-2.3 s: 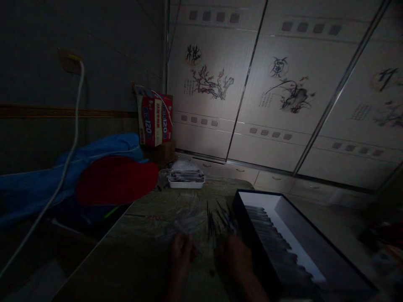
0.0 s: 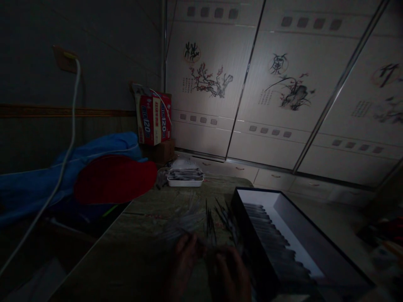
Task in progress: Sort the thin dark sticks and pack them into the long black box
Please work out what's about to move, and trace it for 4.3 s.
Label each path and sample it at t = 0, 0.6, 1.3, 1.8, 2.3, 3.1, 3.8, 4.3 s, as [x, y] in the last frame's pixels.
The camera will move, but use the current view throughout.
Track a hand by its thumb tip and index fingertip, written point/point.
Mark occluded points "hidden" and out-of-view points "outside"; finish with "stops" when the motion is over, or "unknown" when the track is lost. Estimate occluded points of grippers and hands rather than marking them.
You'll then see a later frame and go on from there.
clear plastic sleeve: [194, 237] [198, 240] [199, 240] stops
right hand: [220, 256]/[217, 254] [219, 256]/[217, 254] [219, 260]/[216, 258] [220, 261]/[214, 256] [220, 261]/[213, 258] [221, 263]/[211, 263] [220, 260]/[212, 264] [218, 264]/[216, 254]

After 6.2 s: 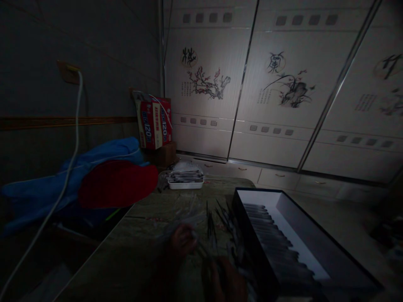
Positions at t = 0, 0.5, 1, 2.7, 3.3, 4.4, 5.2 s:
clear plastic sleeve: [199, 244] [199, 247] [200, 250] [275, 234] hidden hidden hidden
left hand: [197, 239]/[190, 231] [196, 231]/[196, 236] [195, 234]/[199, 243] [201, 236]/[201, 236] [175, 225]/[177, 223] [179, 235]/[182, 234] [186, 227]/[188, 230]
right hand: [213, 263]/[211, 265] [209, 268]/[207, 273] unknown

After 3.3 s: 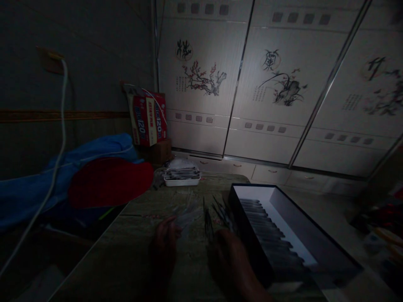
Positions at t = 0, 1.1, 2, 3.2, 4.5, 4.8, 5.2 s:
clear plastic sleeve: hidden hidden [182, 222] [185, 229] [186, 229] [186, 230] [190, 231]
thin dark stick: hidden [215, 224] [214, 218] [196, 244] hidden hidden hidden
left hand: [173, 222]/[174, 219] [176, 231]/[179, 230] [183, 223]/[185, 225] [184, 226]/[185, 225] [187, 229]/[186, 226] [190, 229]/[190, 228] [197, 233]/[196, 234]
right hand: [219, 246]/[213, 241] [219, 239]/[218, 227] [214, 228]/[212, 231] [212, 256]/[209, 264] [224, 260]/[219, 256] [223, 256]/[217, 256] [215, 250]/[216, 249]

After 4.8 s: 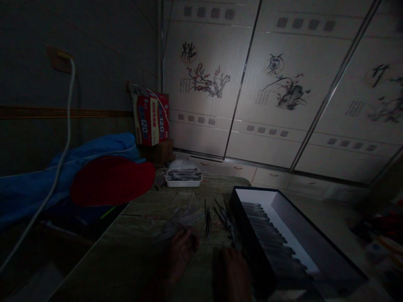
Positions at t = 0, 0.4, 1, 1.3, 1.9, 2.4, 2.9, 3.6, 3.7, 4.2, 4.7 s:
clear plastic sleeve: [188, 232] [192, 233] [195, 237] stops
left hand: [192, 232]/[192, 231] [199, 236]/[198, 236] [201, 238]/[200, 239] [203, 240]/[201, 241] [205, 241]/[202, 242] [205, 241]/[201, 241] [202, 238]/[199, 240] stops
right hand: [224, 261]/[218, 260] [218, 254]/[218, 253] [215, 256]/[213, 256] [215, 255]/[213, 256] [214, 258]/[211, 262] [211, 266]/[210, 258] [213, 257]/[208, 264] [214, 255]/[209, 273] [212, 257]/[210, 271] [215, 263]/[212, 259] [213, 267]/[210, 258]

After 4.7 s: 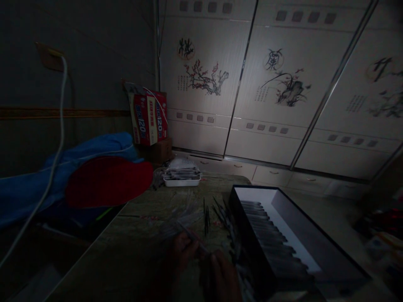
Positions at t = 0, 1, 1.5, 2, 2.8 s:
clear plastic sleeve: [194, 239] [195, 240] [197, 242] [198, 244] [234, 228]
left hand: [201, 236]/[199, 239] [201, 237]/[197, 240] [203, 241]/[200, 243] [205, 247]/[203, 247] [192, 238]/[197, 236]
right hand: [212, 268]/[209, 258] [211, 261]/[205, 264] [217, 254]/[206, 269] [208, 264]/[204, 252] [231, 247]/[227, 241]

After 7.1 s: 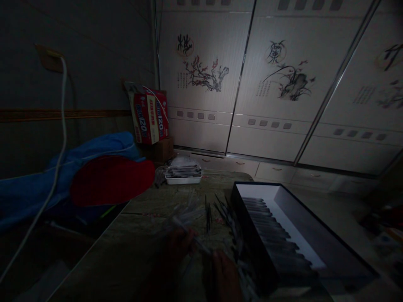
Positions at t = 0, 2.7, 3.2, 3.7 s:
clear plastic sleeve: [194, 238] [289, 250] [287, 251] hidden
right hand: [211, 265]/[209, 261] [312, 257]/[316, 264] [309, 247]/[319, 255] unknown

